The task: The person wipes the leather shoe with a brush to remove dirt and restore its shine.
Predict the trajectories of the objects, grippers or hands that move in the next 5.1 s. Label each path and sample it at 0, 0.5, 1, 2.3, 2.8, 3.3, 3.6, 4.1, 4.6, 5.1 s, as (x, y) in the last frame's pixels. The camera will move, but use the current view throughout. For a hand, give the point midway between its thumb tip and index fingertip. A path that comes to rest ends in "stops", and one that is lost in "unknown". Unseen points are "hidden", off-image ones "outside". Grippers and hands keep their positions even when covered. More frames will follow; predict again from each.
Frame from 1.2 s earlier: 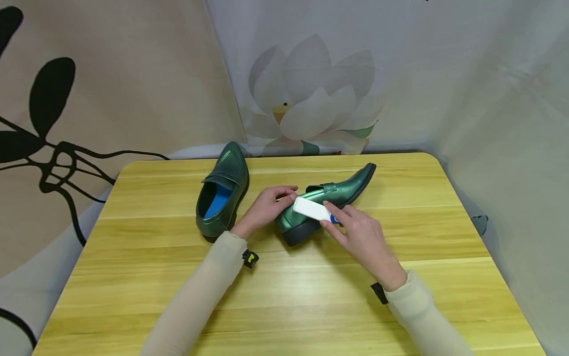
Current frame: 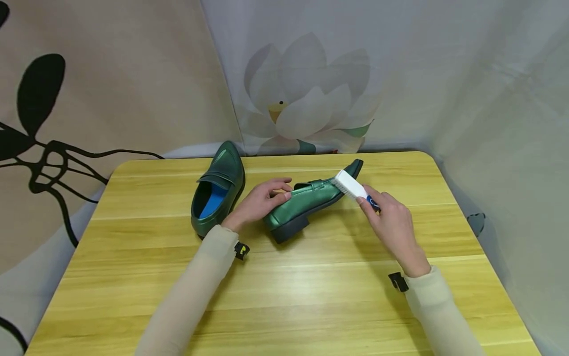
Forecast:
white shoe brush with blue handle: (358, 192) (354, 201) (375, 173) (376, 174) (352, 207) (359, 202) (353, 207) (313, 234) (330, 219) (322, 220)
right hand: (354, 195) (351, 203) (371, 174) (370, 174) (351, 207) (355, 203) (349, 211) (310, 235) (324, 221) (318, 221)

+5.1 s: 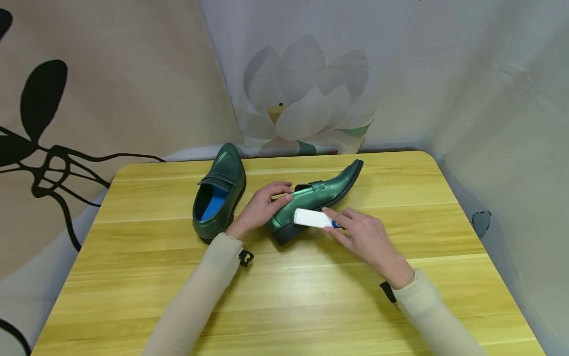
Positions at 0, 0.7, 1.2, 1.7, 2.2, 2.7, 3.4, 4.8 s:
white shoe brush with blue handle: (323, 221) (320, 214) (338, 201) (348, 192) (354, 191) (353, 192) (364, 188) (368, 178)
right hand: (319, 221) (318, 214) (332, 203) (342, 195) (350, 191) (351, 192) (362, 189) (366, 180)

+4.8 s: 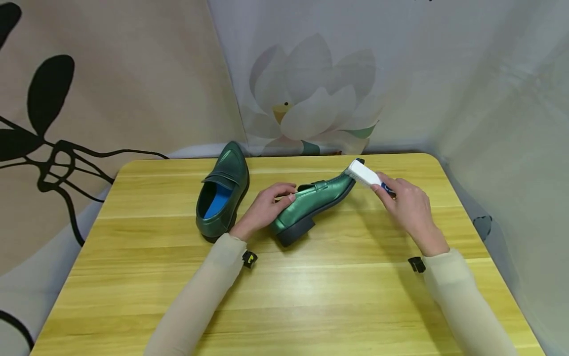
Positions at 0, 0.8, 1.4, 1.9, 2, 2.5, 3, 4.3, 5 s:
white shoe brush with blue handle: (373, 180) (371, 193) (362, 204) (352, 211) (344, 216) (339, 223) (373, 203) (370, 203) (380, 193)
right hand: (370, 181) (368, 194) (362, 205) (349, 214) (341, 218) (334, 224) (369, 206) (366, 205) (375, 196)

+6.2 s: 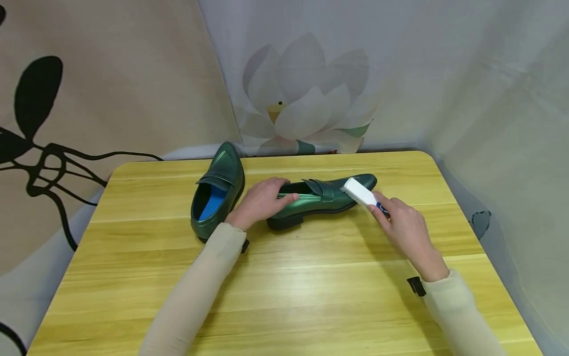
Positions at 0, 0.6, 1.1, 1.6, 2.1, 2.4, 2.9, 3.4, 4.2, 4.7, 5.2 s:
white shoe brush with blue handle: (368, 198) (374, 194) (376, 198) (346, 216) (332, 205) (325, 193) (337, 218) (324, 195) (328, 206) (330, 211) (343, 211)
left hand: (288, 188) (290, 191) (293, 199) (293, 203) stops
right hand: (368, 199) (373, 196) (373, 200) (345, 217) (329, 205) (323, 193) (335, 218) (322, 195) (326, 207) (329, 211) (342, 211)

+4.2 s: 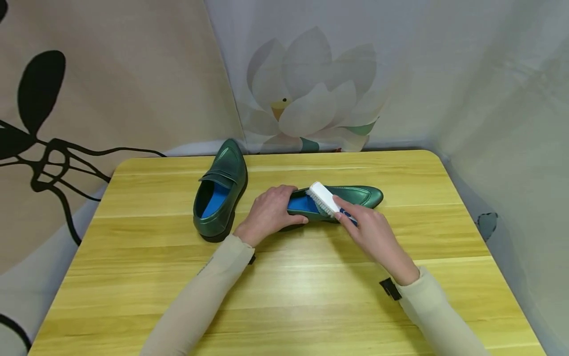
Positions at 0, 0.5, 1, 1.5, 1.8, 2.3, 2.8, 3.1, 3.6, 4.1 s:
white shoe brush with blue handle: (332, 206) (334, 210) (347, 211) (334, 192) (344, 211) (333, 194) (335, 199) (343, 210) (329, 186) (349, 207)
right hand: (330, 206) (332, 211) (346, 211) (333, 191) (343, 211) (332, 193) (334, 198) (341, 210) (327, 186) (347, 207)

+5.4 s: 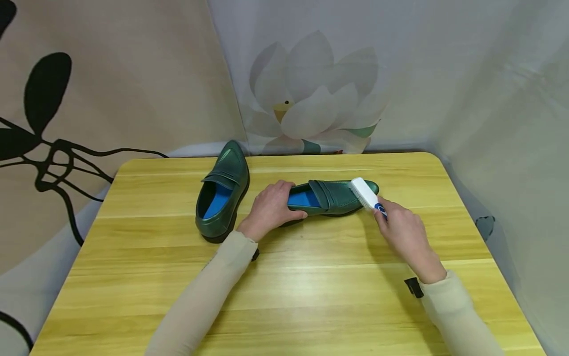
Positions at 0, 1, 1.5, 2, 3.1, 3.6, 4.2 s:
white shoe brush with blue handle: (371, 201) (382, 192) (371, 196) (368, 185) (360, 193) (365, 199) (382, 197)
right hand: (369, 206) (379, 198) (371, 200) (367, 189) (363, 195) (365, 203) (380, 202)

